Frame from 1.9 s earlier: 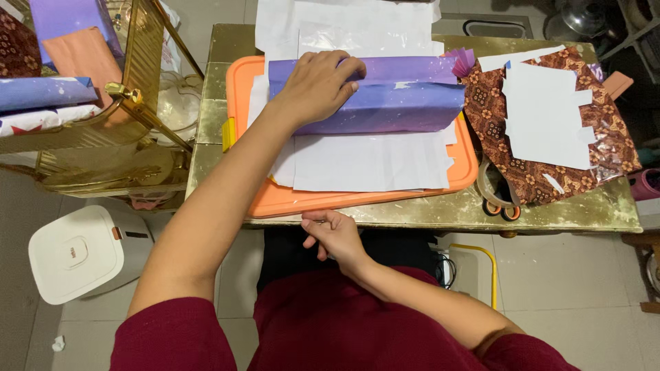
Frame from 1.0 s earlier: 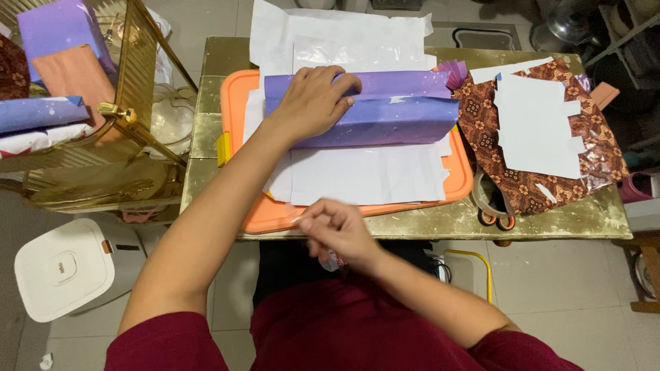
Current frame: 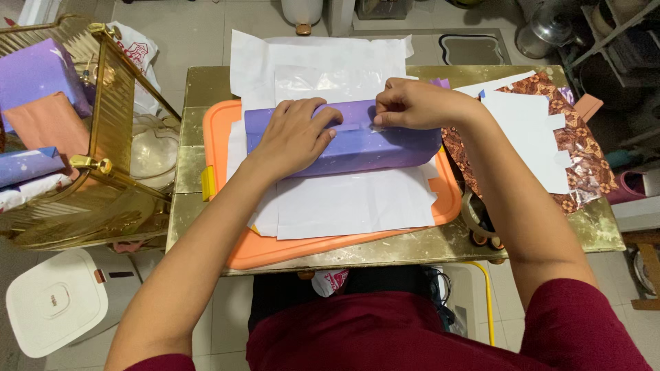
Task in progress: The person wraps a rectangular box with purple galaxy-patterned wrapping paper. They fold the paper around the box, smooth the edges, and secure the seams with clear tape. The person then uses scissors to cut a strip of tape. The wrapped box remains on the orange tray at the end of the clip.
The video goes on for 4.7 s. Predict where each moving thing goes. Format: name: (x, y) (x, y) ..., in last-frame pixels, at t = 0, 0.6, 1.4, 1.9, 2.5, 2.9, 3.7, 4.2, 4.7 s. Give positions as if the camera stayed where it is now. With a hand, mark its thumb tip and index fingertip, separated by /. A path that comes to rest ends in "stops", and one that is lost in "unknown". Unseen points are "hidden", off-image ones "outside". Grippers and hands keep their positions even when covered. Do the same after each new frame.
strip of clear tape: (368, 128) (361, 128) (365, 127) (371, 128) (369, 127) (369, 127) (371, 127) (375, 128) (382, 125)
left hand: (334, 135)/(337, 120) (333, 135)/(337, 121) (332, 137)/(355, 120) (327, 139)/(357, 133) (326, 138)/(356, 133) (327, 138)/(356, 132) (328, 137)/(365, 126) (330, 138)/(366, 126) (326, 131)/(355, 121)
right hand: (376, 125)/(384, 122) (372, 131)/(390, 124) (375, 135)/(396, 122) (377, 123)/(395, 120) (377, 132)/(393, 127) (379, 132)/(390, 126) (382, 135)/(404, 116) (388, 125)/(406, 111) (397, 231)/(392, 230)

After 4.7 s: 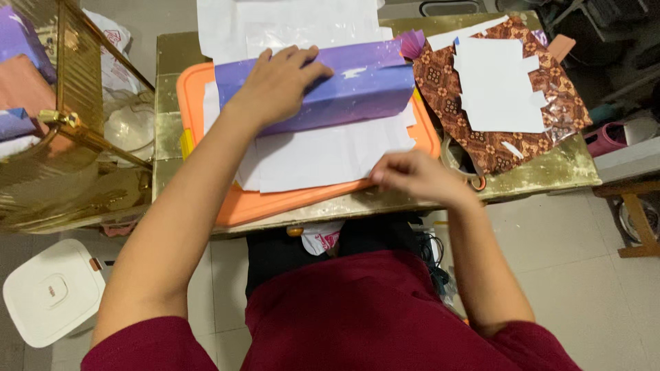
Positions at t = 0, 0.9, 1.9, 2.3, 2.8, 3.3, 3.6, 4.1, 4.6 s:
strip of clear tape: hidden (310, 222) (295, 85) (299, 84) (296, 84) (295, 85) (296, 85) (296, 85) (303, 86)
left hand: (299, 84)/(327, 72) (305, 82)/(299, 62) (279, 92)/(272, 74) (279, 92)/(277, 74) (281, 92)/(283, 78) (279, 92)/(293, 79) (281, 92)/(291, 83) (285, 91)/(290, 87) (283, 92)/(282, 88)
right hand: (377, 178)/(373, 179) (321, 216)/(320, 219) (302, 81)/(307, 77) (305, 81)/(311, 80) (306, 83)/(315, 81) (306, 83)/(313, 82) (307, 85)/(317, 82) (306, 87)/(318, 82) (323, 87)/(348, 73)

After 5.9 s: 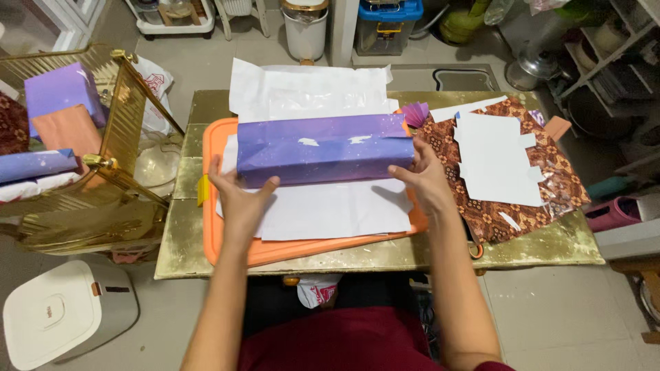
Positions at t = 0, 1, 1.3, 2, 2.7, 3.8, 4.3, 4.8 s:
box wrapped in purple galaxy paper: (325, 149) (323, 153) (324, 150) (326, 147) (337, 149) (324, 163) (316, 162) (316, 158)
strip of clear tape: (359, 139) (360, 148) (361, 142) (366, 140) (366, 138) (361, 157) (354, 152) (353, 150)
strip of clear tape: (308, 141) (310, 148) (310, 146) (316, 142) (317, 143) (308, 168) (304, 162) (304, 160)
left hand: (274, 178)/(227, 157) (262, 173)/(265, 159) (261, 175)/(267, 161) (269, 172)/(274, 157) (341, 135)/(331, 127) (366, 153)/(377, 132) (374, 138)/(369, 142) (373, 131)/(372, 137)
right hand: (390, 171)/(407, 141) (382, 174)/(380, 162) (385, 167)/(417, 149) (371, 171)/(384, 158) (372, 171)/(381, 166) (369, 166)/(375, 162) (372, 166)/(367, 162) (349, 175)/(378, 160)

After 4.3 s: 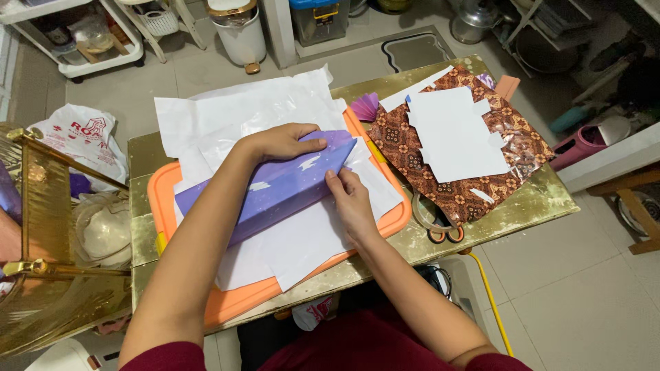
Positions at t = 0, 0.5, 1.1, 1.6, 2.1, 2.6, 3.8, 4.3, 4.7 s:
box wrapped in purple galaxy paper: (270, 185) (269, 181) (267, 185) (270, 180) (289, 167) (282, 164) stops
strip of clear tape: (309, 163) (308, 161) (307, 163) (304, 170) (300, 179) (296, 189) (296, 191) (295, 189) hidden
strip of clear tape: (259, 187) (258, 185) (258, 186) (262, 174) (266, 161) (271, 147) stops
left hand: (326, 144)/(323, 147) (323, 137)/(325, 140) (324, 140)/(325, 145) (307, 209)/(323, 137) (291, 185)/(336, 169) (288, 233)/(292, 179) (312, 224)/(287, 185) (312, 226)/(286, 186) (299, 228)/(290, 185)
right hand: (331, 173)/(327, 168) (309, 189)/(337, 164) (329, 185)/(330, 168) (351, 182)/(358, 161) (357, 183)/(352, 160) (336, 207)/(314, 170) (314, 217)/(313, 177) (321, 206)/(309, 177) (328, 201)/(304, 199)

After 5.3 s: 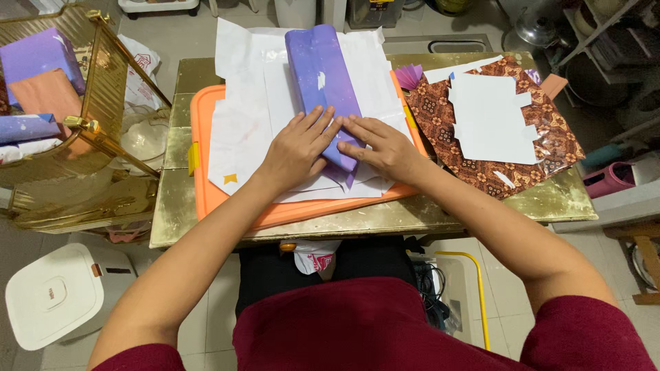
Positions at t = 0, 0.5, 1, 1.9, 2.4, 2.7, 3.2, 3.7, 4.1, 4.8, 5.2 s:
left hand: (321, 161)/(339, 116) (319, 158)/(339, 118) (324, 157)/(336, 122) (334, 153)/(338, 119) (335, 153)/(340, 120) (334, 154)/(340, 120) (334, 154)/(340, 121) (333, 154)/(339, 120) (333, 153)/(339, 120) (331, 155)/(342, 122) (335, 159)/(339, 120)
right hand: (359, 151)/(340, 143) (333, 142)/(364, 82) (332, 161)/(349, 90) (356, 162)/(355, 149) (365, 192)/(341, 182) (360, 193)/(348, 187) (357, 193)/(351, 187) (359, 188)/(353, 177) (352, 184)/(351, 176) (351, 154)/(351, 152) (350, 157)/(355, 148)

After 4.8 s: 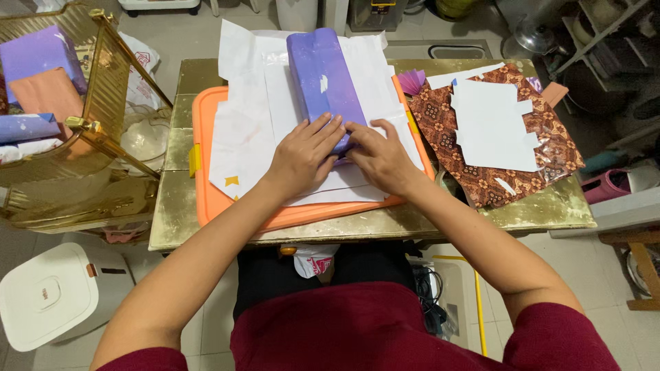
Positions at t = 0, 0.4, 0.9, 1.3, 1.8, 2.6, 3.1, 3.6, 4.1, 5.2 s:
box wrapped in purple galaxy paper: (324, 93) (324, 93) (327, 96) (325, 93) (328, 104) (329, 116) (330, 108) (322, 106) (318, 117) (311, 123)
roll of clear tape: (453, 185) (453, 185) hidden hidden hidden hidden hidden (446, 195) (436, 196) (267, 266)
strip of clear tape: (324, 83) (324, 84) (324, 85) (322, 85) (325, 91) (326, 100) (325, 94) (317, 91) (309, 93) (302, 100)
left hand: (333, 159)/(344, 126) (337, 163)/(342, 124) (333, 162)/(342, 125) (340, 167)/(340, 126) (335, 157)/(342, 129) (340, 155)/(344, 132) (327, 171)/(339, 133) (335, 146)/(338, 132) (353, 155)/(349, 134) (318, 277)/(300, 270)
right hand: (353, 158)/(353, 156) (352, 161)/(357, 152) (349, 172)/(349, 119) (347, 158)/(348, 121) (347, 160)/(350, 124) (348, 157)/(354, 135) (345, 154)/(353, 130) (440, 204)/(450, 195) (441, 218)/(448, 210) (333, 217)/(328, 201)

